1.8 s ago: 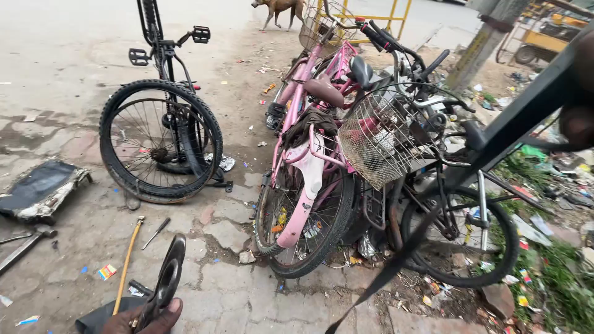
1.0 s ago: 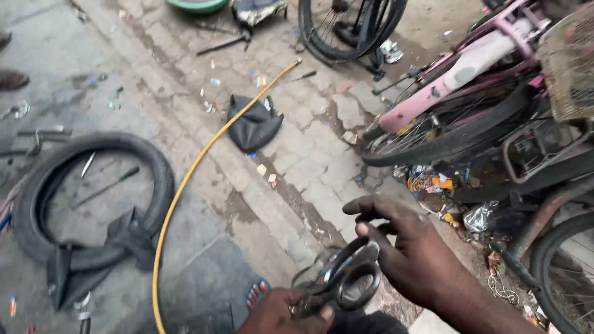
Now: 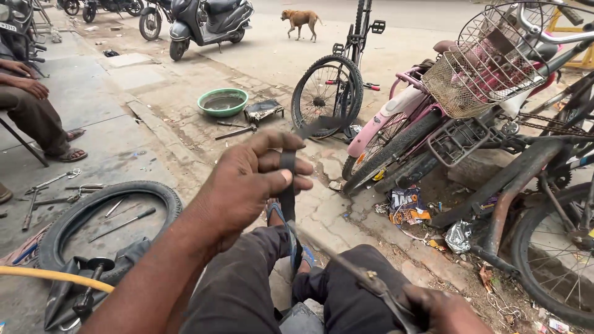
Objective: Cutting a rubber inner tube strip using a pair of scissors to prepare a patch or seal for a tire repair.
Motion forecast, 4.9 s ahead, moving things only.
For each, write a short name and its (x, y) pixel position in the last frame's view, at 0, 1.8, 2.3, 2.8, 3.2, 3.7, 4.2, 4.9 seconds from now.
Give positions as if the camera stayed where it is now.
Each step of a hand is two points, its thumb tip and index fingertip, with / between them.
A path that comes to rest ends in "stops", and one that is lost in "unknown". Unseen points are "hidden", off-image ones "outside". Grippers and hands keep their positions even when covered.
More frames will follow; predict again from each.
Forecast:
large metal scissors: (369, 278) hidden (397, 87) (455, 37) (436, 130) (463, 102) (478, 95) (445, 149)
long black rubber strip: (288, 176) (294, 139) (351, 150) (402, 173) (391, 190) (423, 199) (441, 214) (432, 211)
left hand: (295, 182)/(309, 160) (157, 188)/(143, 166) (349, 142)/(350, 111) (405, 194)/(409, 199) (364, 123)/(366, 118) (419, 160)/(415, 152) (456, 224)/(445, 215) (418, 187)/(416, 188)

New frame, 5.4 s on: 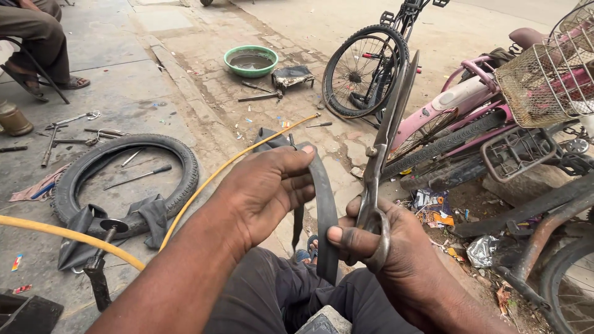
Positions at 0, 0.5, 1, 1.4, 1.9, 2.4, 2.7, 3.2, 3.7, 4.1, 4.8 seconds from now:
large metal scissors: (377, 158) (405, 144) (388, 168) (360, 254) (349, 243) (347, 250) (345, 240) (349, 242) (348, 247) stops
long black rubber strip: (325, 199) (340, 223) (333, 197) (305, 155) (307, 169) (307, 172) (310, 174) (314, 183) (316, 191) (315, 197) (313, 207)
left hand: (317, 160)/(318, 162) (350, 233)/(349, 210) (342, 212)/(332, 183) (318, 188)/(277, 133) (325, 200)/(280, 150) (317, 192)/(278, 147) (320, 199)/(283, 148) (320, 196)/(291, 138) (318, 195)/(295, 139) (312, 194)/(293, 143) (310, 208)/(288, 148)
right hand: (338, 229)/(347, 209) (381, 190)/(366, 199) (367, 234)/(366, 234) (370, 322)/(380, 308) (361, 312)/(371, 305) (350, 309)/(357, 319) (352, 296)/(358, 309) (347, 309)/(365, 305) (339, 311)/(372, 305) (339, 313)/(372, 307) (340, 319)/(368, 303)

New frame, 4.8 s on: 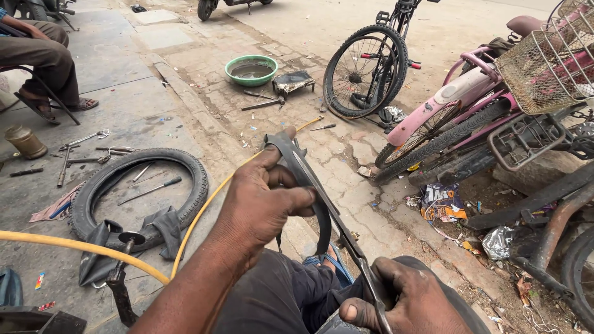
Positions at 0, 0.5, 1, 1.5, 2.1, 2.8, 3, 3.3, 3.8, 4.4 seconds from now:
long black rubber strip: (313, 193) (312, 198) (312, 200) (312, 195) (319, 203) (317, 204) (312, 204) (319, 206) (322, 219) (322, 217)
left hand: (308, 193)/(289, 136) (305, 194)/(286, 141) (306, 194)/(291, 150) (303, 185)/(281, 134) (314, 197)/(291, 141) (312, 197)/(287, 137) (303, 188)/(277, 133) (314, 202)/(297, 153) (318, 210)/(301, 157) (314, 204)/(296, 151)

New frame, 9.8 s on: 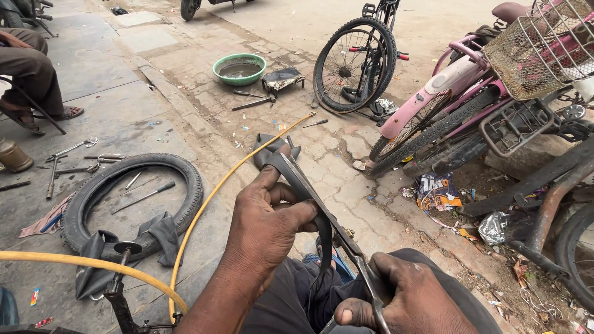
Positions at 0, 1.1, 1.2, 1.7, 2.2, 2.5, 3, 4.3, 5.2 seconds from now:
left hand: (313, 204)/(290, 150) (311, 204)/(287, 146) (310, 205)/(288, 147) (315, 211)/(293, 156) (303, 199)/(282, 147) (302, 196)/(287, 152) (307, 199)/(287, 151) (298, 193)/(274, 144) (309, 207)/(287, 150)

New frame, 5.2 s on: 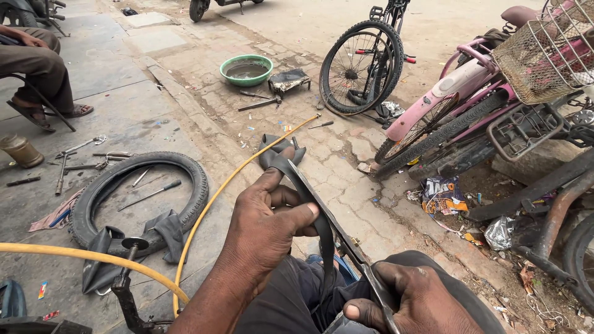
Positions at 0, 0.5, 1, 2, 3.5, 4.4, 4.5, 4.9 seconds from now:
left hand: (312, 209)/(290, 152) (315, 218)/(292, 164) (307, 214)/(281, 154) (302, 199)/(282, 153) (309, 207)/(282, 148) (318, 214)/(288, 155) (318, 217)/(288, 156) (316, 207)/(290, 150)
right hand: (347, 313)/(375, 299) (346, 314)/(376, 296) (345, 316)/(368, 278) (350, 314)/(378, 298) (350, 316)/(375, 301) (350, 318)/(371, 294) (349, 316)/(373, 300) (348, 316)/(367, 284)

